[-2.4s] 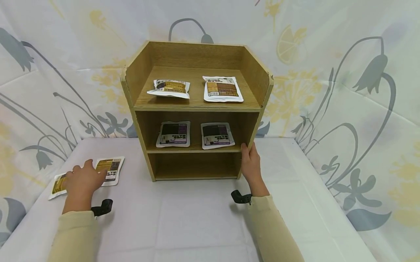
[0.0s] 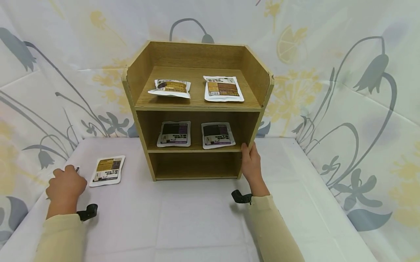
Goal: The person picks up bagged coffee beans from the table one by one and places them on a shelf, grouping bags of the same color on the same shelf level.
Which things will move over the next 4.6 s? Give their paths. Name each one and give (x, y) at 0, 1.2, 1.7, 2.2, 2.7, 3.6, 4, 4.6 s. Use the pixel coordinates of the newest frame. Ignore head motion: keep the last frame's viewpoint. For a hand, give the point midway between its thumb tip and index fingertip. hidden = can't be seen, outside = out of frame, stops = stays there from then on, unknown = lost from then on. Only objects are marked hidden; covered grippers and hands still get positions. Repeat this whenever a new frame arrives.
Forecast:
white coffee bag with yellow label: (64, 180) (63, 172) (77, 175) (85, 173) (97, 175) (118, 179) (128, 181) (145, 182)
left hand: (77, 176) (64, 171) (75, 167) (77, 164) (93, 165) (119, 169) (128, 172) (145, 175)

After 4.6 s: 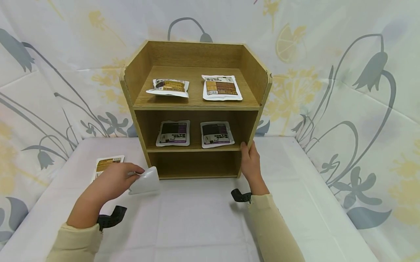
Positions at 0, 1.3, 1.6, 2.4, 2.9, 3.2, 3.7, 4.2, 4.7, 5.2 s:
white coffee bag with yellow label: (144, 181) (170, 173) (173, 171) (176, 169) (175, 171) (175, 169) (175, 166) stops
left hand: (144, 175) (168, 169) (171, 167) (174, 168) (175, 177) (176, 178) (176, 173) (177, 171) (178, 173) (177, 176)

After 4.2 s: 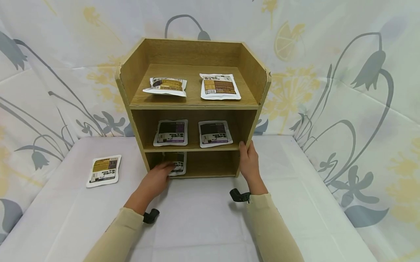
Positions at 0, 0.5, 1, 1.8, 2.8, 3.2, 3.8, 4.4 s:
left hand: (175, 171) (176, 173) (175, 175) (167, 179) (144, 182) (137, 180) (126, 178) (121, 178)

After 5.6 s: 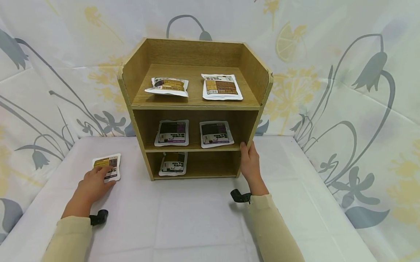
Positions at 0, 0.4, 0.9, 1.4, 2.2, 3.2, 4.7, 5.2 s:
white coffee bag with yellow label: (105, 169) (105, 169) (107, 169) (108, 169) (108, 167) (113, 173) (154, 189) (177, 185)
left hand: (116, 176) (117, 174) (118, 175) (115, 177) (111, 172) (108, 168) (151, 180) (175, 177)

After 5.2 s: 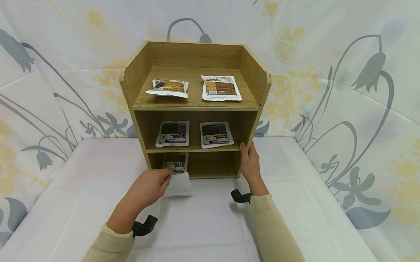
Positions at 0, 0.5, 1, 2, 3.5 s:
white coffee bag with yellow label: (177, 185) (192, 181) (204, 172) (211, 170) (212, 164)
left hand: (175, 177) (190, 173) (200, 167) (213, 175) (215, 173)

